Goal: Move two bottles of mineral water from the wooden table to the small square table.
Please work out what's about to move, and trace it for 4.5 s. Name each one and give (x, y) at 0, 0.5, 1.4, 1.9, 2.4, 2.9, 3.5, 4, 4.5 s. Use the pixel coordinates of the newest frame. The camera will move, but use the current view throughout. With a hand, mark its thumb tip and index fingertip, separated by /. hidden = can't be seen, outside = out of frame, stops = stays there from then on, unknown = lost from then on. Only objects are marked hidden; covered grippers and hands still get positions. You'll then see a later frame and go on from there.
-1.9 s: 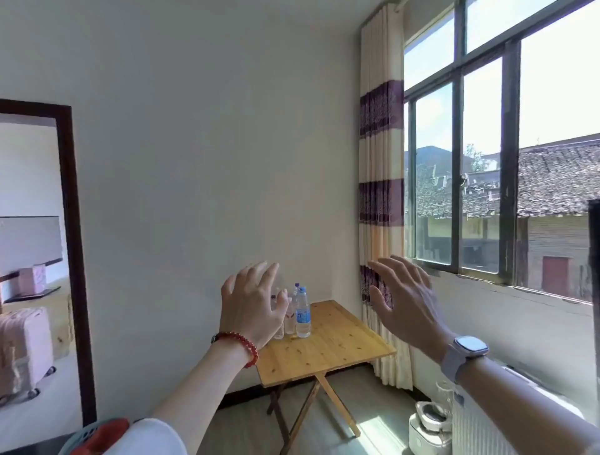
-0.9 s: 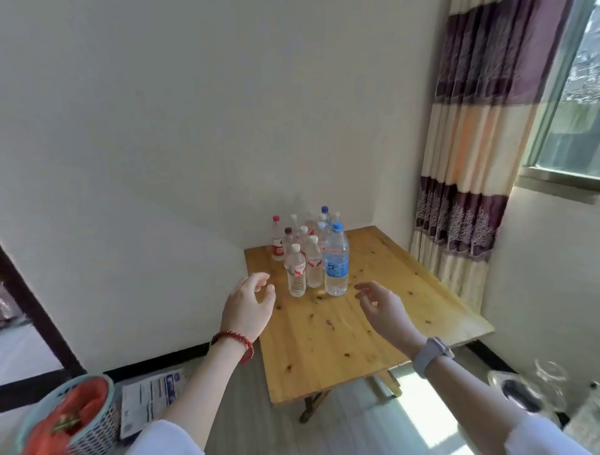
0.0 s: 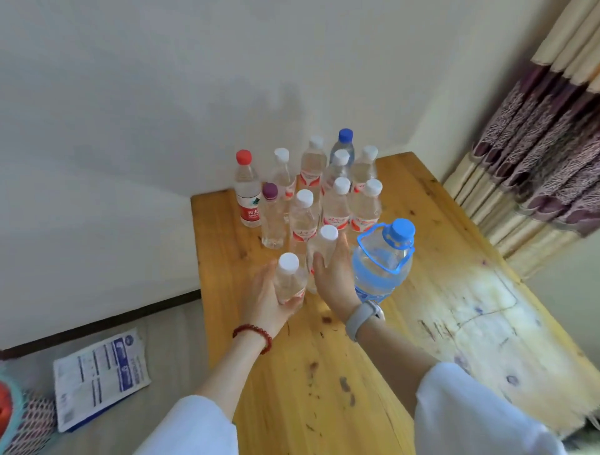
white-capped water bottle with red and white label: (289, 281) (261, 299) hidden hidden hidden hidden hidden hidden hidden
white-capped water bottle with red and white label: (322, 253) (305, 278) hidden hidden hidden hidden hidden hidden hidden
left hand: (304, 293)/(278, 258) (278, 311)/(256, 273) unknown
right hand: (317, 253)/(333, 228) (291, 279)/(305, 253) unknown

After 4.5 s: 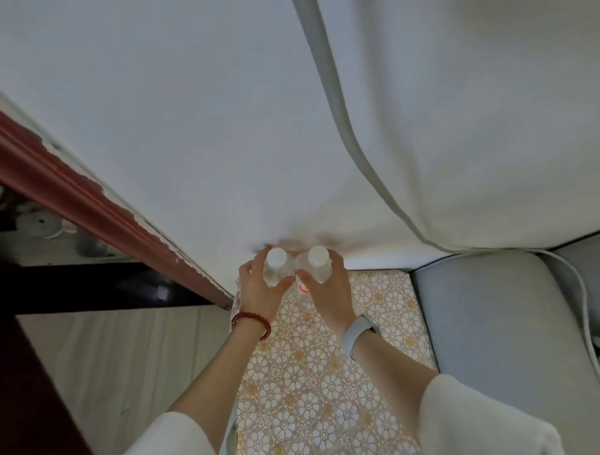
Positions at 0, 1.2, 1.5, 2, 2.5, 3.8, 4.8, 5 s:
left hand: (293, 277)/(269, 247) outside unknown
right hand: (298, 270)/(322, 248) outside unknown

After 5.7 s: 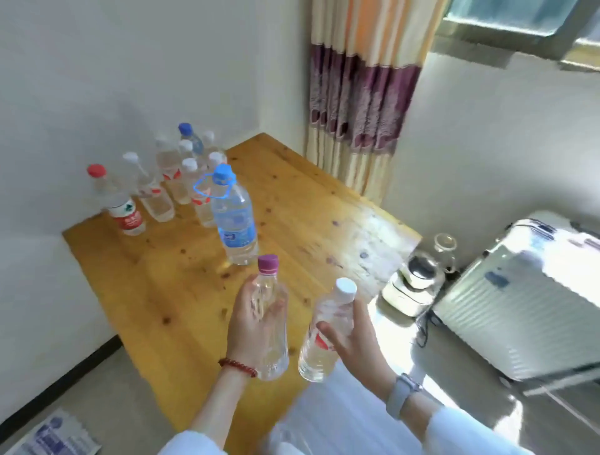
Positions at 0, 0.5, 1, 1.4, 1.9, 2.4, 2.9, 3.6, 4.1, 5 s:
purple-capped clear water bottle: (269, 317) outside hidden hidden hidden hidden hidden hidden hidden hidden
white-capped water bottle with red and white label: (327, 330) outside hidden hidden hidden hidden hidden hidden hidden hidden
left hand: (292, 300)/(273, 275) outside unknown
right hand: (324, 328)/(341, 300) outside unknown

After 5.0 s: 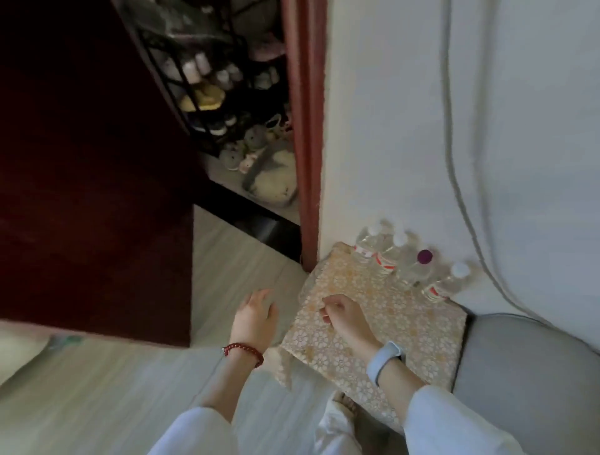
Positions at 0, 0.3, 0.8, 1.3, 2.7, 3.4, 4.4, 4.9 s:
left hand: (264, 308)/(264, 306) outside unknown
right hand: (320, 305)/(312, 306) (106, 417)/(109, 418) outside unknown

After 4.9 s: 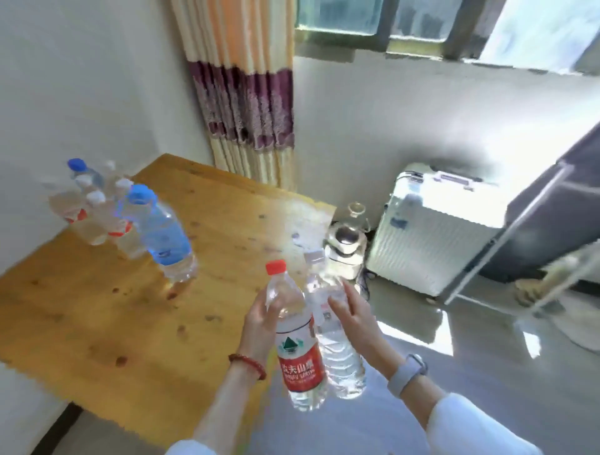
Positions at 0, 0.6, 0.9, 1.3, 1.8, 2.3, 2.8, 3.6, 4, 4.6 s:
red-capped water bottle with red label: (295, 338) outside outside outside hidden hidden hidden hidden hidden hidden
white-capped water bottle with red and white label: (334, 326) outside outside outside hidden hidden hidden hidden hidden hidden
left hand: (287, 293)/(288, 279) outside outside unknown
right hand: (322, 295)/(329, 279) outside outside unknown

